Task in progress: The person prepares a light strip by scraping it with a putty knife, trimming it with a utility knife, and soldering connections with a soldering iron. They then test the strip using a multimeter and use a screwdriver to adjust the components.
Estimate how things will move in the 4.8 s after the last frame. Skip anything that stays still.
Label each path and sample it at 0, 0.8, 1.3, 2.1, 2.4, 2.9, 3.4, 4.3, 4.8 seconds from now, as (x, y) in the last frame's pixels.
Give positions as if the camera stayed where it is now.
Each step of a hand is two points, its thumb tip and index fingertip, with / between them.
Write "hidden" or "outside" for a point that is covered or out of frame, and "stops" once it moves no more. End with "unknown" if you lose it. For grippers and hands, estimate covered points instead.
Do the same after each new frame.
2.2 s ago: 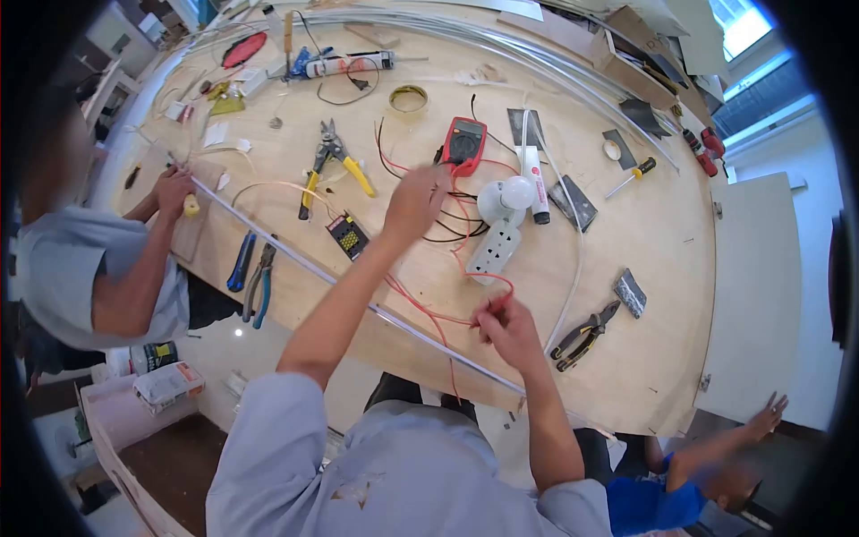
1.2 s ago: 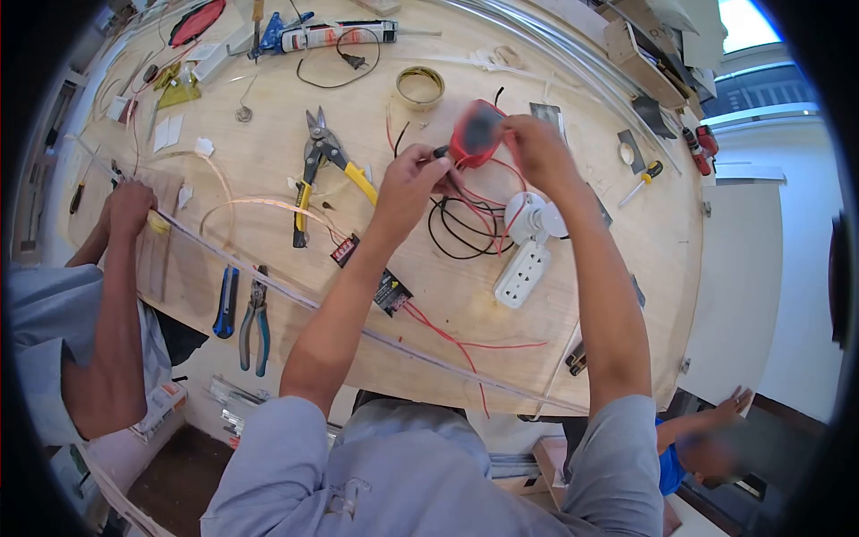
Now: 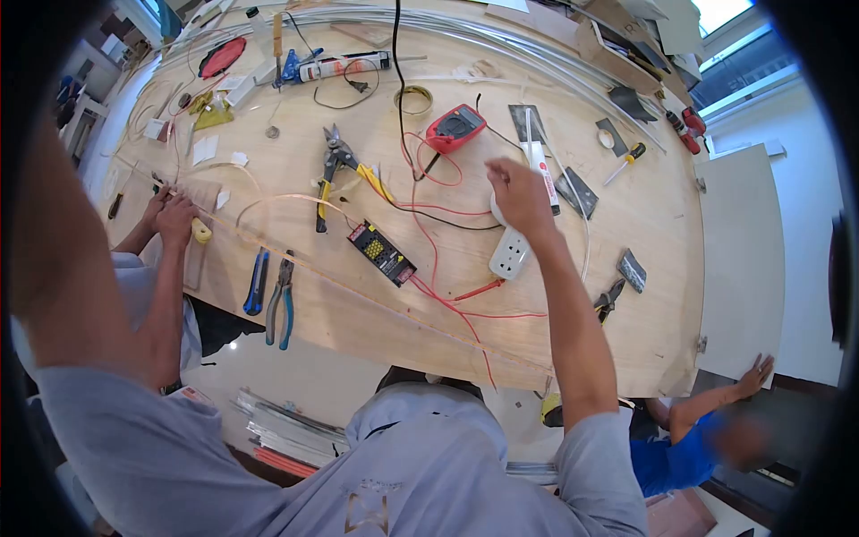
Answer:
black test probe with lead: (427, 166) (601, 143) (642, 274) (636, 449) (647, 427) (635, 415) (631, 413) (626, 409) (627, 404)
LED strip in long aluminium channel: (346, 293) (346, 293) (346, 293) (346, 293) (463, 344) (458, 352) stops
left hand: (205, 33)/(204, 34) (294, 55)/(304, 57) (431, 187)/(427, 182) (642, 458)/(647, 451) (618, 406)/(621, 390) (611, 400)/(613, 392) stops
right hand: (484, 182)/(483, 169) (664, 1)/outside (675, 357)/(663, 337) (606, 458)/(615, 445) (643, 423)/(647, 419) (633, 412)/(636, 409) (626, 408)/(632, 404) (622, 404)/(629, 399) (621, 401)/(626, 395)

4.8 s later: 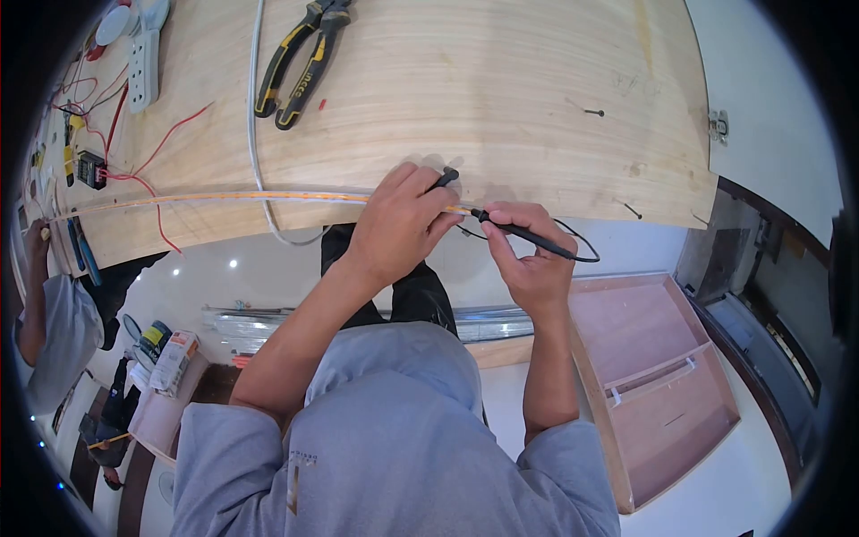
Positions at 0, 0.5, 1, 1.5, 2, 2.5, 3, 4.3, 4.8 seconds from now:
black test probe with lead: (526, 235) (536, 234) (540, 239) (546, 242) (556, 256) (555, 256) (552, 265) (540, 260) (560, 270)
LED strip in long aluminium channel: (252, 196) (256, 195) (259, 195) (263, 196) (267, 195) stops
left hand: (456, 219)/(452, 200) (456, 220)/(451, 199) (466, 221)/(460, 198) (472, 224)/(469, 206) (474, 223)/(471, 206) (476, 222)/(471, 207) (478, 222)/(471, 207) stops
right hand: (488, 228)/(494, 213) (498, 230)/(504, 212) (504, 232)/(510, 217) (510, 236)/(518, 221) (519, 249)/(528, 238) (518, 246)/(531, 238) (516, 250)/(530, 244) (507, 246)/(521, 238) (524, 253)/(539, 242)

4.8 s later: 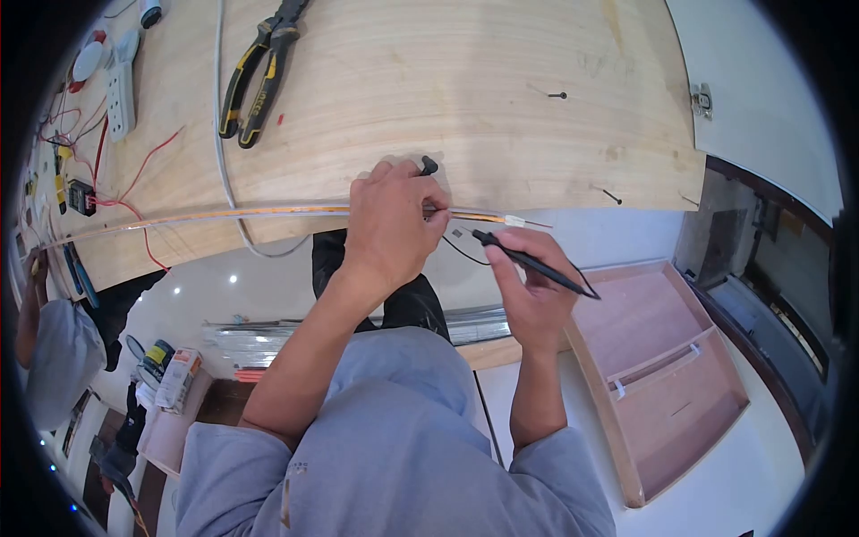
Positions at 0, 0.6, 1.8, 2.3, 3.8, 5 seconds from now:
black test probe with lead: (532, 264) (514, 259) (498, 262) (518, 269) (508, 240) (495, 202)
LED strip in long aluminium channel: (238, 212) (240, 213) (145, 224) (134, 212) (214, 197) (219, 198)
left hand: (444, 215)/(438, 209) (441, 219)/(437, 211) (504, 223)/(505, 211) (511, 195)/(515, 189) (477, 179)/(488, 167) (409, 201)/(402, 190)
right hand: (491, 249)/(505, 237) (481, 246)/(487, 235) (468, 247)/(475, 238) (483, 245)/(495, 233) (471, 222)/(481, 206) (451, 199)/(454, 187)

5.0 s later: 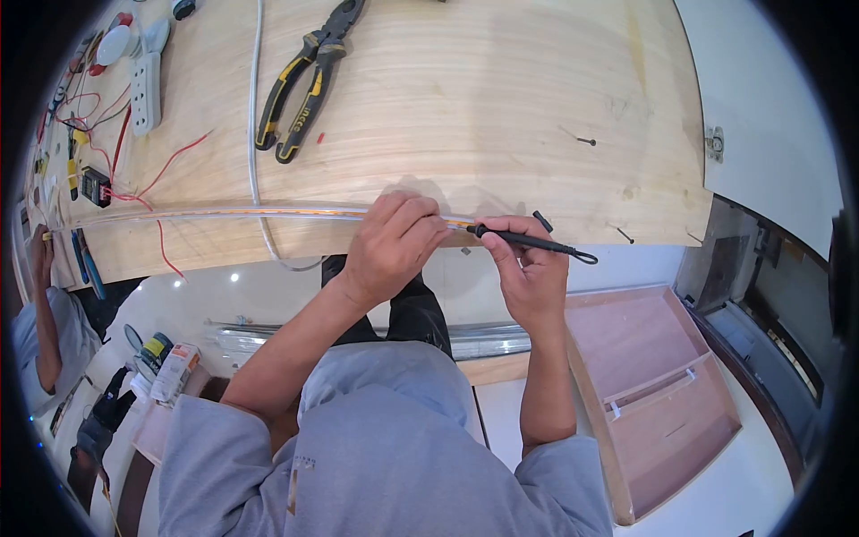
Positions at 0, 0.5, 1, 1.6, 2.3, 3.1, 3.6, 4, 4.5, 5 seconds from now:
right hand: (485, 235)/(488, 223) (483, 230)/(485, 219) (494, 238)/(496, 221) stops

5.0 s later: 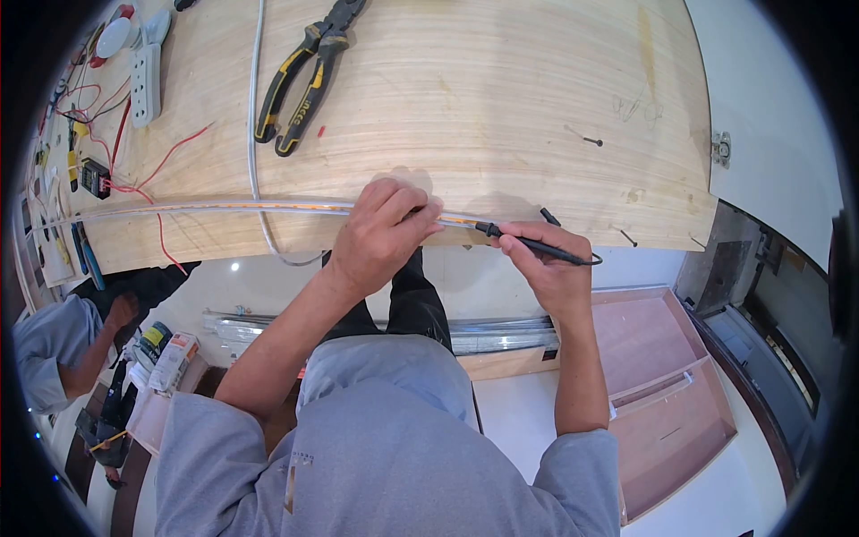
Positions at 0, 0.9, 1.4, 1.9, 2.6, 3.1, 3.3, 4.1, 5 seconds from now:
black test probe with lead: (533, 244) (539, 241) (538, 243) (542, 239) (545, 238) (578, 248) (606, 320) (569, 341) (547, 316)
LED strip in long aluminium channel: (255, 205) (255, 205) (256, 204) (254, 205) (255, 207) (257, 205) (261, 205) (275, 197) (275, 197)
left hand: (433, 231)/(437, 206) (435, 230)/(439, 206) (435, 231)/(439, 207) (434, 231)/(438, 206) (433, 231)/(437, 205) (434, 230)/(438, 206) (436, 230)/(439, 207) (516, 306)/(520, 295) (537, 309)/(530, 295)
right hand: (503, 242)/(502, 224) (509, 237)/(505, 224) (509, 240)/(507, 225) (514, 235)/(510, 222) (516, 238)/(513, 223) (561, 253)/(558, 239) (591, 332)/(600, 305) (569, 359)/(561, 332) (583, 350)/(582, 325)

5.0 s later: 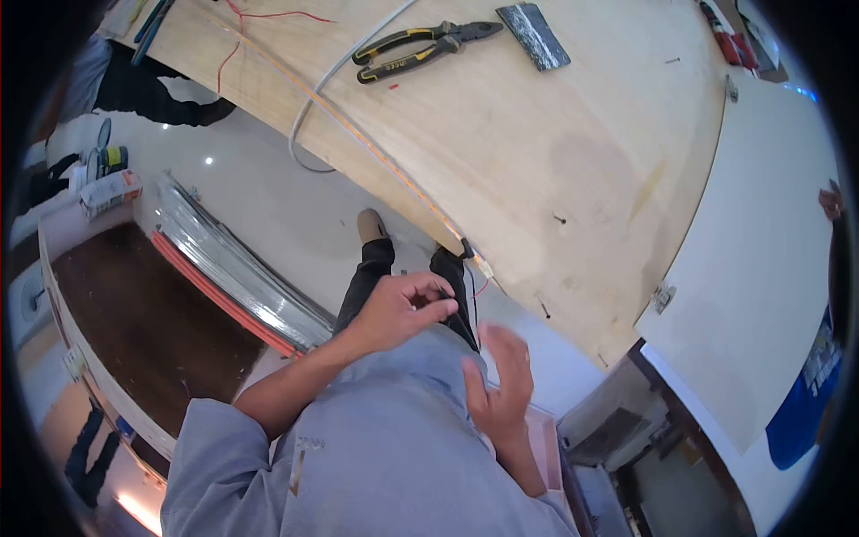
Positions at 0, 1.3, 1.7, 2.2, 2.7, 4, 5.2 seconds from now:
black test probe with lead: (454, 317) hidden (466, 245) (461, 241) (457, 235) (459, 239) (465, 247)
LED strip in long aluminium channel: (319, 102) (319, 102) (346, 127) (341, 123) (341, 123) (349, 127) (355, 127)

